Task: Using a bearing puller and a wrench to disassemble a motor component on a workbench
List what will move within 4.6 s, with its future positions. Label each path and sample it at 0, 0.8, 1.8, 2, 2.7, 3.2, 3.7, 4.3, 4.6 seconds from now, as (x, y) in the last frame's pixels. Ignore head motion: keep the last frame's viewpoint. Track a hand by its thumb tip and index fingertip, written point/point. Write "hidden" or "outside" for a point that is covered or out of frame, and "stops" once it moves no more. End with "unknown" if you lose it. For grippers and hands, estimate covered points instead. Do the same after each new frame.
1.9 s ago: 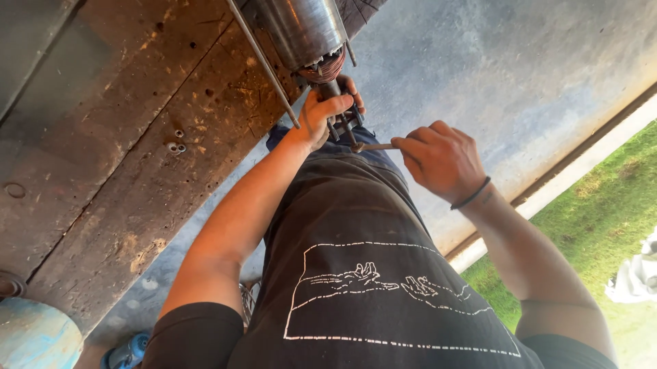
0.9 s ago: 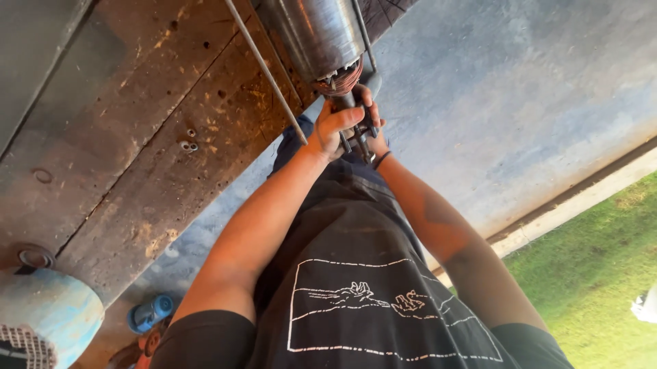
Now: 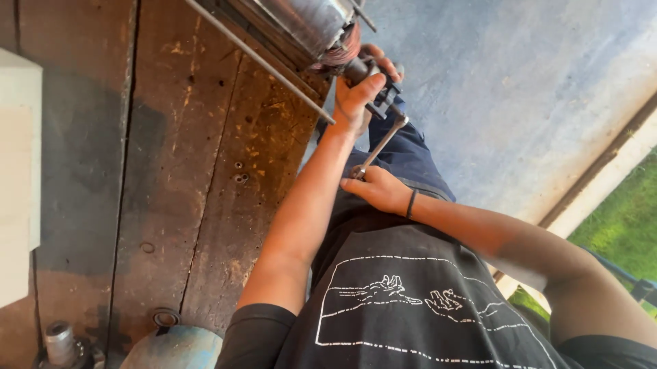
black two-jaw bearing puller: (383, 99) (383, 86) (376, 87) (376, 87) (378, 87) (375, 86) stops
swivel-head socket wrench: (382, 146) (379, 140) (377, 148) (378, 153) (383, 131) (384, 128) (389, 122) stops
left hand: (382, 75)/(380, 58) (382, 95)/(383, 62) (398, 123)/(405, 113) (398, 117)/(409, 112) (406, 121)/(398, 136) (404, 130)/(397, 135) (403, 124)/(398, 128) (403, 123)/(397, 126) (408, 119)/(400, 139)
right hand: (344, 181)/(348, 189) (348, 167)/(350, 179) (350, 174)/(362, 189) (380, 173)/(392, 172) (373, 118)/(367, 82) (372, 121)/(366, 82) (372, 120)/(368, 85) (372, 117)/(370, 80) (368, 116)/(382, 77)

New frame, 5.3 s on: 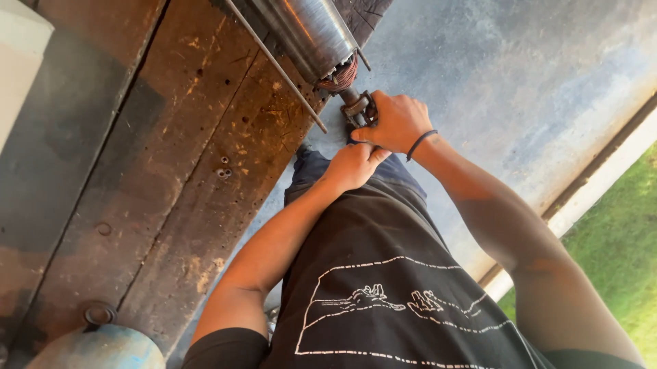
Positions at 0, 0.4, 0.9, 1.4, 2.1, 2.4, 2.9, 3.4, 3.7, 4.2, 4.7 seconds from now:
steel motor rotor with copper windings: (310, 36) (310, 36) (310, 36) (310, 37) (309, 41) (316, 39) (313, 48) (319, 38) (327, 39) (328, 46) (328, 46)
left hand: (389, 150)/(379, 161) (381, 153)/(372, 157) (390, 149)/(378, 159) (392, 137)/(379, 158) (391, 150)/(376, 158) (390, 148)/(377, 157) (387, 149)/(374, 158) (394, 142)/(380, 155) stops
right hand: (351, 138)/(376, 114) (355, 130)/(382, 116) (353, 130)/(372, 102) (370, 65)/(329, 106) (370, 64)/(352, 104) (354, 74)/(359, 102) (356, 87)/(363, 94) (364, 132)/(351, 115) (368, 132)/(347, 110) (360, 132)/(360, 108) (355, 134)/(369, 107)

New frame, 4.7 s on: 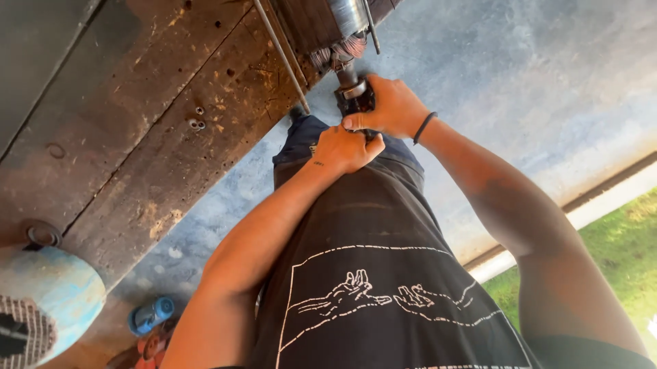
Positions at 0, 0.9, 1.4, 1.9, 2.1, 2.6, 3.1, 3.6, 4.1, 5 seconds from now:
swivel-head socket wrench: hidden hidden (288, 164) (205, 78) stops
steel motor rotor with copper windings: (328, 23) (328, 23) (328, 23) (328, 23) (328, 23) (328, 23) (328, 23) (332, 14) (321, 6) outside
left hand: (383, 138)/(357, 149) (374, 151)/(357, 152) (296, 167)/(293, 157) (328, 123)/(325, 102) (365, 89)/(367, 75) (369, 81)/(371, 82) (369, 75)/(368, 77) (347, 76)/(364, 70) (357, 98)/(355, 75) (382, 87)/(358, 79)
right hand: (339, 125)/(364, 97) (349, 124)/(374, 89) (362, 135)/(371, 116) (352, 102)/(367, 105) (351, 101)/(365, 109) (352, 107)/(370, 89) (353, 105)/(368, 95) (376, 103)/(368, 118) (383, 98)/(366, 125) (372, 113)/(380, 119)

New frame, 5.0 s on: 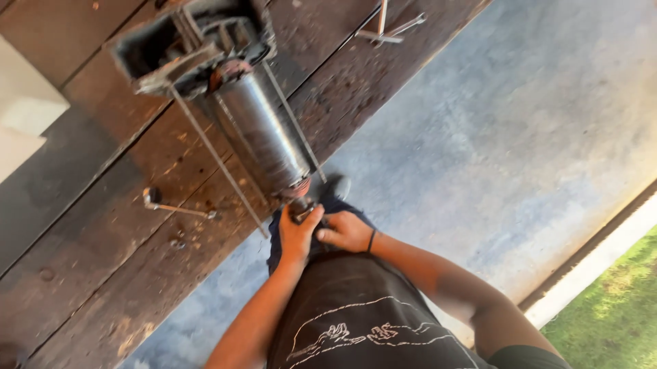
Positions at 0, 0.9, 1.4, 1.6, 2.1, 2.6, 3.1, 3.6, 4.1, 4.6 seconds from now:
black two-jaw bearing puller: (310, 217) (285, 229) (302, 219) (299, 204) (310, 226) (311, 234) (311, 231) (313, 238) (315, 251) (315, 277)
yellow-handled hammer: hidden hidden hidden hidden (451, 51) (349, 290) (367, 300) (379, 277) (376, 263) (366, 154)
left hand: (325, 209)/(308, 201) (313, 239)/(300, 233) (321, 210)/(293, 217) (320, 196)/(283, 205) (319, 212)/(309, 196) (315, 220)/(303, 209) (310, 219)/(301, 206) (317, 226)/(302, 209) (319, 242)/(307, 226) (315, 266)/(308, 258)
right hand: (318, 229)/(327, 232) outside unknown

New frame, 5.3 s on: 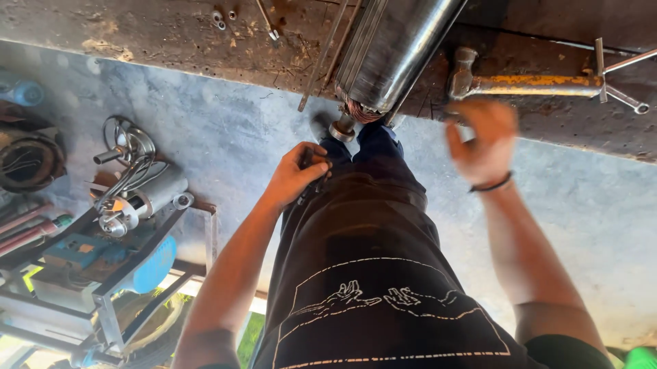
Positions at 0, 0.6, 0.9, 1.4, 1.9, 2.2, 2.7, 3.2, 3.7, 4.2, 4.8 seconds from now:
black two-jaw bearing puller: (312, 170) (304, 154) (271, 146) (262, 209) (249, 270) (254, 282) (252, 290) (245, 296) (248, 295) (248, 290) (247, 258)
left hand: (325, 167)/(325, 157) (312, 155)/(318, 138) (274, 146)/(279, 127) (263, 224)/(273, 200) (248, 284)/(257, 265) (256, 289)/(266, 272) (250, 293)/(264, 282) (249, 290)/(262, 282) (251, 291)/(263, 278) (246, 286)/(258, 273) (245, 268)/(253, 253)
right hand: (458, 117)/(452, 110) (302, 169)/(307, 169) (265, 170)/(267, 168) (245, 224)/(249, 219) (230, 280)/(238, 275) (233, 290)/(244, 292) (233, 294)/(242, 291) (244, 301)/(240, 291) (245, 302)/(245, 291) (247, 297)/(248, 287) (252, 265)/(255, 253)

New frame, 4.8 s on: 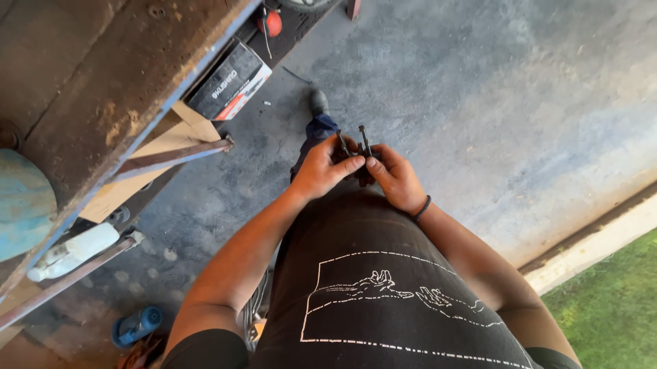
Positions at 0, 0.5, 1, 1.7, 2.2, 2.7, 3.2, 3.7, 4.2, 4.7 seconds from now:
black two-jaw bearing puller: (358, 158) (328, 79) (323, 36) outside outside outside outside outside (318, 1) (320, 6)
left hand: (364, 161)/(357, 148) (325, 76)/(321, 70) (318, 29)/(319, 23) outside outside outside outside outside outside outside
right hand: (368, 159)/(361, 154) (337, 75)/(335, 82) (329, 34)/(331, 43) outside/(325, 3) outside/(320, 1) outside/(328, 6) outside/(326, 1) (333, 37)/(338, 32) (333, 29)/(324, 33) (328, 29)/(324, 36)

